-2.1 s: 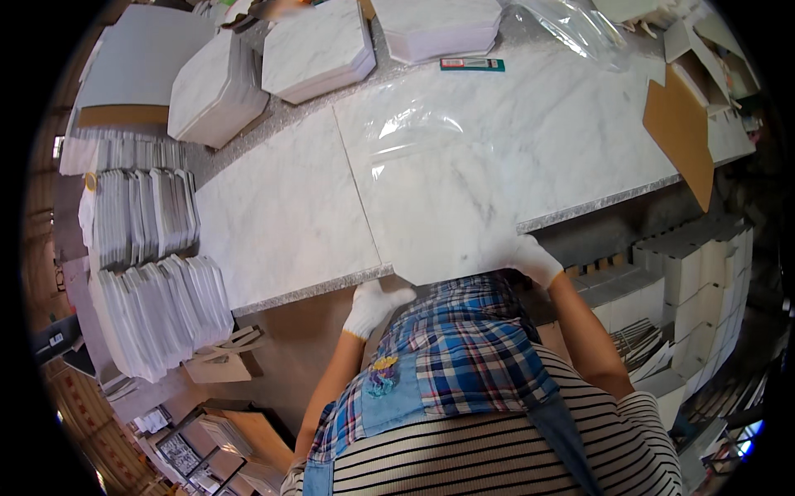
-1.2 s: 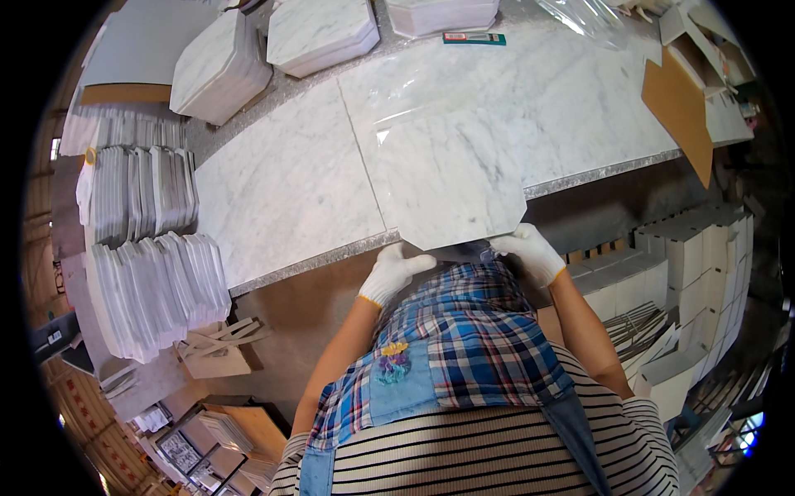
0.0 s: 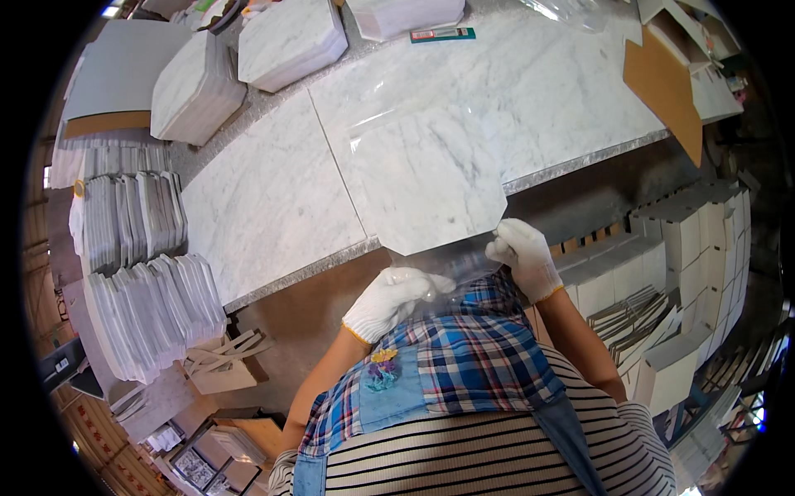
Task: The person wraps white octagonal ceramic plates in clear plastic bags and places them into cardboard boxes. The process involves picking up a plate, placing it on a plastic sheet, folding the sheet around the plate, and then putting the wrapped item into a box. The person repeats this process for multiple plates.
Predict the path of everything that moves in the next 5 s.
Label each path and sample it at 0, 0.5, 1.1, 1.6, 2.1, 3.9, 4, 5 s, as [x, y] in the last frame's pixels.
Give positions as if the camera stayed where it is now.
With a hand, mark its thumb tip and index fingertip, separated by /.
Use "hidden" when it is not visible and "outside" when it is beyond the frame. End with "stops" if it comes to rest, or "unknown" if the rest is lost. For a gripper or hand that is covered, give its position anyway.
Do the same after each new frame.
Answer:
clear plastic bag: [425, 179] [420, 164] [414, 159] [413, 153] [411, 144] [424, 175] stops
left hand: [425, 280]/[432, 297] [387, 204]/[411, 217] [383, 211]/[415, 216] [366, 180]/[393, 171] [429, 186]/[432, 165] [356, 180]/[370, 177] [354, 176]/[367, 172] [378, 234]/[362, 231]
right hand: [499, 234]/[496, 238] [506, 211]/[513, 188] [472, 204]/[466, 197] [465, 150]/[472, 149] [466, 124]/[473, 121] [454, 201]/[443, 198] [454, 202]/[443, 199] [458, 249]/[444, 218]

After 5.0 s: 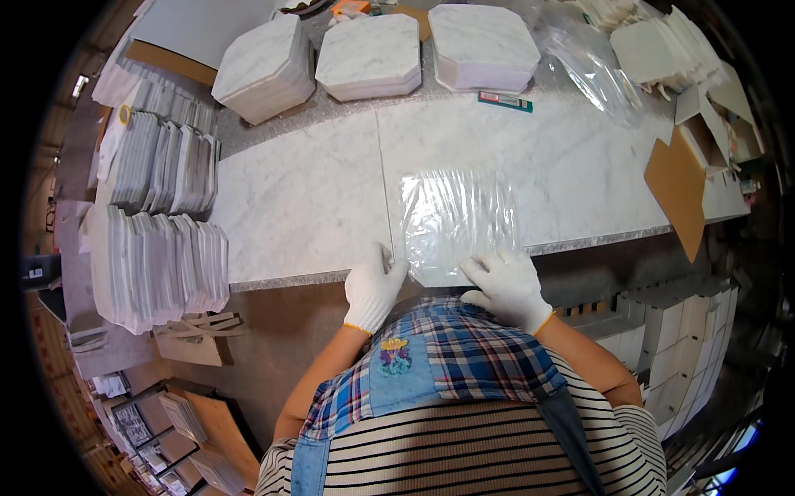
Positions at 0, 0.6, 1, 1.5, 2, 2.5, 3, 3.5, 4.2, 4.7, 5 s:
white octagonal marble plate: [461, 231] [458, 225] [461, 206] [471, 160] [490, 136] [642, 204] [679, 270] [683, 267] [681, 237] [675, 220] [670, 209]
clear plastic bag: [461, 226] [459, 224] [473, 209] [490, 162] [509, 136] [662, 206] [696, 267] [698, 266] [693, 239] [687, 221] [681, 211]
white cardboard box with brown flap: [701, 134] [701, 134] [701, 134] [701, 134] [701, 134] [701, 134] [697, 125] [696, 130] [694, 159] stops
left hand: [403, 262]/[387, 255] [416, 259]/[438, 265] [414, 241]/[435, 245] [423, 124]/[412, 101] [447, 110]/[463, 110] [622, 136]/[597, 138] [671, 120]/[657, 103] [666, 123]/[657, 123] [663, 171]/[650, 173] [660, 193]/[651, 174] [662, 187]/[647, 167]
right hand: [471, 292]/[467, 264] [462, 275]/[460, 263] [471, 259]/[473, 234] [507, 211]/[523, 178] [566, 177]/[566, 171] [673, 229]/[666, 219] [702, 290]/[698, 283] [703, 287]/[700, 281] [702, 262]/[697, 256] [701, 247]/[693, 237] [690, 236]/[684, 227]

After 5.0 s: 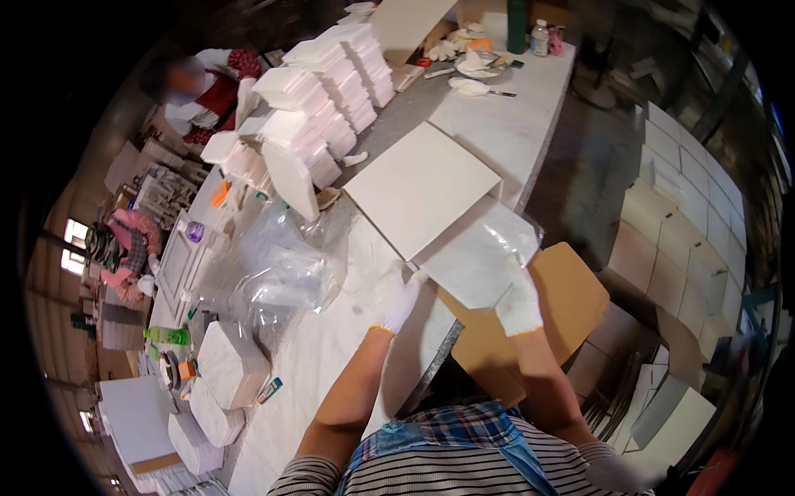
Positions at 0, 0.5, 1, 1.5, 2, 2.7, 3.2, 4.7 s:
white octagonal marble plate: [475, 250] [465, 247] [452, 231] hidden hidden hidden hidden hidden
clear plastic bag: [478, 248] [469, 245] [455, 230] hidden hidden hidden hidden hidden
white cardboard box with brown flap: [424, 195] [418, 198] [417, 198] [421, 198] [434, 186] [420, 187] [404, 210] [404, 210]
left hand: [426, 274]/[402, 270] [422, 275]/[403, 271] [423, 277]/[406, 282] [427, 276]/[412, 282] [442, 253]/[419, 257] [446, 262]/[410, 256] [272, 308]/[248, 304] [313, 444]/[316, 428]
right hand: [512, 256]/[503, 247] [494, 257]/[491, 244] [450, 223]/[449, 218] [446, 277]/[457, 277] [509, 210]/[514, 192] [491, 179]/[483, 166] [501, 247]/[498, 232] [355, 437]/[346, 423]

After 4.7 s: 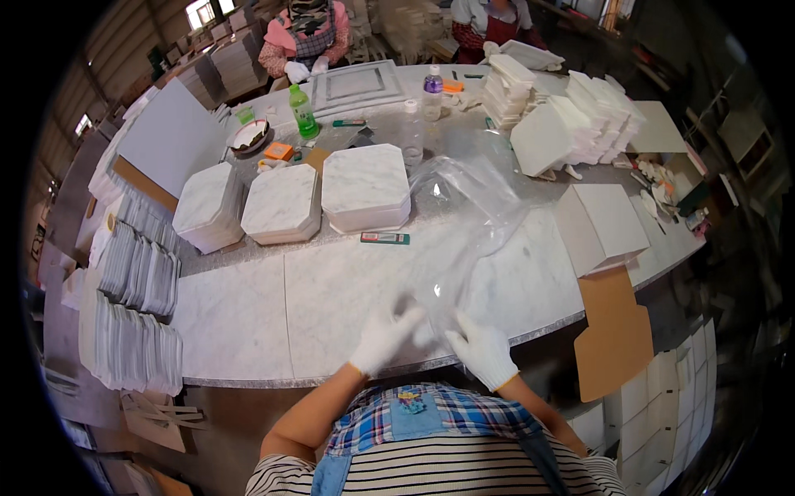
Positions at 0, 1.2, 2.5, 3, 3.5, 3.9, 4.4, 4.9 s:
clear plastic bag: [445, 283] [403, 361] [386, 309] [378, 316] [346, 332] [341, 360] [318, 342] [299, 317]
pile of clear plastic bags: [472, 205] [472, 205] [477, 180] [468, 179] stops
left hand: [426, 310]/[419, 301] [388, 300]/[387, 305] [375, 354]/[378, 362] [377, 366]/[381, 371] [357, 391]/[355, 384] [317, 413]/[314, 404] [313, 347]/[314, 340] [273, 338]/[272, 335]
right hand: [451, 336]/[453, 318] [404, 432]/[403, 414] [504, 210]/[513, 203] [389, 313]/[403, 288] [363, 353]/[358, 350] [374, 367]/[370, 365] [353, 315]/[344, 316] [329, 288]/[330, 292]

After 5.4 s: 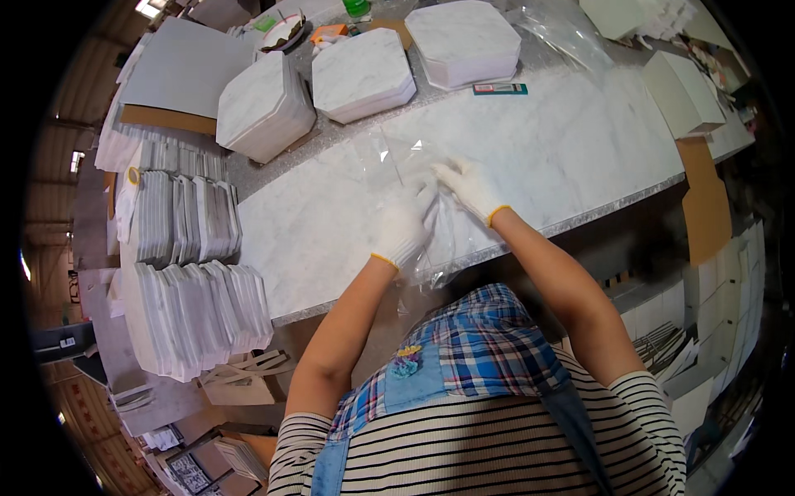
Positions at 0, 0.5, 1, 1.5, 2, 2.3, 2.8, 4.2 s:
clear plastic bag: [407, 211] [406, 211] [417, 210] [416, 205] [422, 207] [437, 218] [427, 206] [421, 186]
left hand: [432, 208]/[435, 195] [443, 200]/[435, 182] [458, 201]/[439, 176] [450, 212]/[445, 198] [469, 229]/[464, 207] [487, 231]/[474, 199] [480, 208]/[460, 173] [434, 271]/[417, 277]
right hand: [436, 169]/[441, 176] [456, 238]/[452, 240] [458, 266]/[451, 265] [461, 285]/[454, 285] [489, 281]/[485, 279] [506, 277]/[505, 275] [496, 254]/[499, 237] [441, 178]/[438, 150]

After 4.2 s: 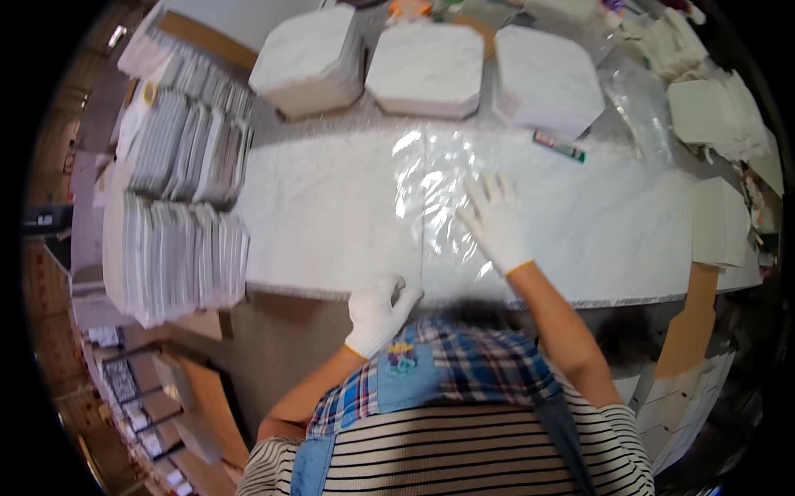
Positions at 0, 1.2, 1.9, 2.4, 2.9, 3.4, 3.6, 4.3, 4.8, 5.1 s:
clear plastic bag: [441, 211] [446, 212] [445, 195] [457, 193] stops
small teal and red blade case: [559, 146] [559, 146] [559, 146] [559, 146] [555, 145] [532, 144] [520, 133] [522, 106] [509, 85] [509, 85]
left hand: [422, 298]/[403, 295] [415, 294]/[418, 294] [473, 265]/[479, 228] [482, 264]/[485, 225] [495, 261]/[500, 218] [501, 258]/[512, 216] [503, 256]/[515, 218] [453, 170]/[453, 157] [337, 87]/[325, 78] [274, 79]/[266, 80]
right hand: [463, 210]/[472, 180] [470, 217]/[482, 189] [493, 140]/[496, 135] [502, 133]/[503, 130] [565, 158]/[571, 142] [540, 169]/[546, 153] [530, 156]/[535, 141] [538, 155]/[542, 135] [518, 148]/[519, 129] [490, 143]/[488, 128]

